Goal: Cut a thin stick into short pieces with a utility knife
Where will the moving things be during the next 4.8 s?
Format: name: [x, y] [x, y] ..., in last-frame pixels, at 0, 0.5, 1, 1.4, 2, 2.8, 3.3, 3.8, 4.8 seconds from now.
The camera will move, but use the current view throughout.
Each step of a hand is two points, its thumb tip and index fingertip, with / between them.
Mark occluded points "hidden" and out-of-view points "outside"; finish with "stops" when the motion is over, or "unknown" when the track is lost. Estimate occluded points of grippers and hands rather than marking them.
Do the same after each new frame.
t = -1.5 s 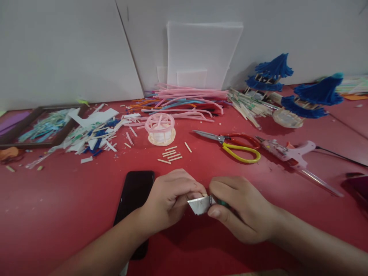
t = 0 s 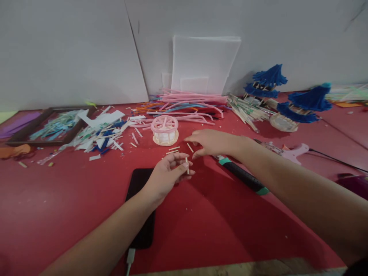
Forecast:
short wooden stick: [187, 166] [190, 168] [196, 178] [198, 179] [197, 178] [197, 179] [194, 175] [198, 191] [191, 168]
short wooden stick: [190, 147] [194, 162] [200, 176] [201, 176] [200, 176] [200, 177] [202, 151] [196, 146] [196, 146]
left hand: [192, 164]/[187, 158] [197, 165]/[186, 159] [204, 176]/[190, 163] [203, 177]/[189, 163] [203, 178]/[189, 164] [206, 178]/[192, 165] [200, 171]/[191, 167] [204, 189]/[202, 186] [193, 166]/[192, 171]
right hand: [192, 156]/[185, 145] [194, 170]/[190, 157] [198, 190]/[192, 167] [200, 186]/[195, 172] [200, 190]/[196, 169] [199, 189]/[196, 172] [201, 158]/[199, 147] [189, 153]/[186, 145] [214, 173]/[207, 177]

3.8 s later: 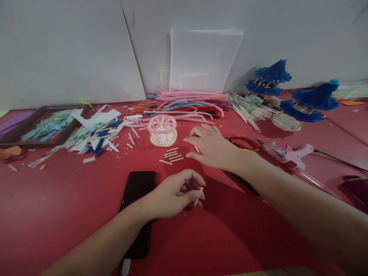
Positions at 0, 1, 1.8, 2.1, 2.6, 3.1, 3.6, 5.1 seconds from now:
short wooden stick: [198, 196] [191, 171] [191, 170] [193, 177] [199, 192] [197, 186] stops
short wooden stick: hidden [203, 179] [203, 177] [204, 185] [202, 193] [200, 186] [201, 187] [214, 168]
left hand: [204, 194]/[202, 190] [193, 169]/[192, 174] [193, 170]/[194, 175] [196, 175]/[195, 175] [210, 193]/[201, 175] [209, 186]/[195, 171] [210, 191]/[191, 175] [202, 186]/[190, 182]
right hand: [189, 154]/[185, 146] [215, 176]/[207, 180] [217, 172]/[211, 166] [211, 179]/[208, 188] [211, 183]/[202, 185] [204, 191]/[198, 176] [205, 192]/[199, 177] [215, 177]/[215, 156]

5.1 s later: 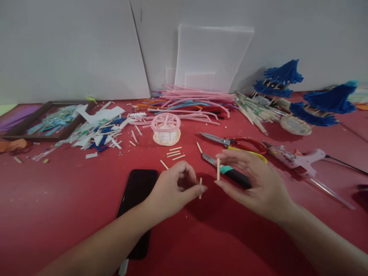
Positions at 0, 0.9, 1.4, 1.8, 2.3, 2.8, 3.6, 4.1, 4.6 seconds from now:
green and black utility knife: [237, 177] [237, 177] [236, 169] [224, 189] [224, 192] [224, 193] [227, 197] [235, 174] [221, 194]
short wooden stick: [201, 188] [197, 196] stops
short wooden stick: [219, 169] [194, 170] [191, 164] [194, 175] [207, 182] [207, 183] [205, 189] [205, 184] [204, 184]
left hand: [205, 187]/[192, 182] [205, 175]/[194, 176] [195, 167]/[192, 170] [198, 183]/[200, 187] [195, 188]/[208, 188] [191, 188]/[206, 188] [204, 185]/[208, 199] [203, 184]/[207, 191] [191, 189]/[206, 192]
right hand: [219, 179]/[220, 157] [208, 183]/[205, 168] [229, 171]/[231, 165] [211, 192]/[213, 191] [210, 194]/[214, 196] [209, 194]/[215, 198] [211, 205]/[220, 206] [223, 175]/[221, 177] [207, 196]/[212, 200]

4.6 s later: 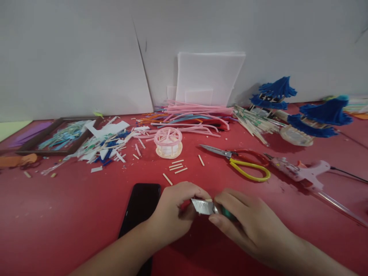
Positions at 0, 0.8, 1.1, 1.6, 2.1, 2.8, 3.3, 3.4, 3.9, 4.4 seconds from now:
green and black utility knife: [225, 212] [226, 214] [227, 214] [225, 213] [226, 216] [234, 201] [225, 216] [225, 215] [226, 213] [234, 205]
short wooden stick: [208, 200] [208, 201] [208, 202] [207, 202] [207, 206] [203, 206] [206, 199] [207, 199] [208, 202] [210, 207]
left hand: [195, 204]/[210, 208] [198, 201]/[209, 208] [201, 202]/[208, 210] [199, 204]/[207, 210] [205, 206]/[206, 214] [207, 202]/[205, 214] [200, 205]/[210, 207] [200, 207]/[210, 209] [196, 207]/[209, 213] [208, 213]/[213, 226]
right hand: [212, 212]/[217, 216] [212, 214]/[219, 220] [212, 213]/[222, 222] [211, 214]/[219, 222] [210, 218]/[221, 226] [223, 192]/[233, 204] [211, 216]/[219, 225] [212, 215]/[220, 224] [212, 213]/[222, 222] [219, 198]/[230, 209]

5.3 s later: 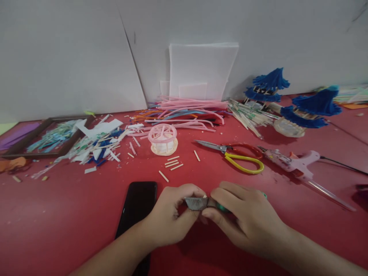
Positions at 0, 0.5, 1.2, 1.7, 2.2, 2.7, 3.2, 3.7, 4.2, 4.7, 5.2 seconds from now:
green and black utility knife: [220, 205] [222, 204] [220, 205] [230, 212] [227, 208] [226, 212] [222, 209] [221, 212] [222, 210] [224, 216] [247, 170]
short wooden stick: [204, 197] [204, 195] [204, 196] [208, 202] [195, 191] [193, 187] [202, 198] [204, 202] [205, 199] [207, 208] [205, 208]
left hand: [199, 208]/[205, 213] [204, 203]/[205, 214] [200, 204]/[205, 216] [208, 204]/[209, 211] [202, 194]/[195, 184] [198, 190]/[195, 183] [196, 199]/[206, 203] [196, 205]/[204, 211] [194, 203]/[209, 207] [204, 206]/[207, 216] [199, 204]/[209, 219]
right hand: [205, 208]/[216, 213] [208, 202]/[218, 209] [205, 205]/[215, 213] [217, 204]/[216, 208] [220, 202]/[209, 203] [216, 203]/[210, 208] [209, 214]/[216, 214] [207, 215]/[216, 218] [208, 211]/[216, 217] [211, 221]/[223, 225] [237, 165]/[247, 181]

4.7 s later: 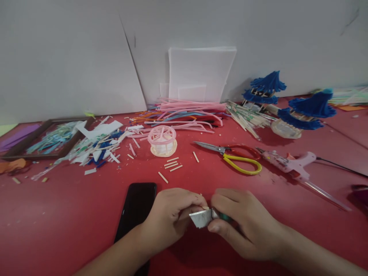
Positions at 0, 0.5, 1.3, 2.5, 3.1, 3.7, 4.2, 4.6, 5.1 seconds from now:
green and black utility knife: [223, 216] [245, 171] [218, 208] [221, 222] [217, 211] [217, 212] [220, 209] [230, 171] [248, 188]
short wooden stick: [206, 209] [204, 208] [203, 199] [204, 214] [199, 196] [202, 200] [196, 191] [191, 184] [187, 187]
left hand: [203, 206]/[206, 217] [198, 205]/[208, 219] [191, 198]/[205, 207] [207, 214]/[205, 223] [194, 197]/[201, 204] [194, 202]/[204, 206] [192, 202]/[202, 214] [191, 186]/[196, 182] [189, 178]/[183, 173]
right hand: [210, 221]/[222, 225] [235, 166]/[245, 182] [204, 209]/[215, 216] [209, 230]/[220, 233] [203, 209]/[214, 217] [203, 211]/[210, 219] [204, 207]/[215, 217] [222, 169]/[223, 168] [194, 209]/[204, 192]

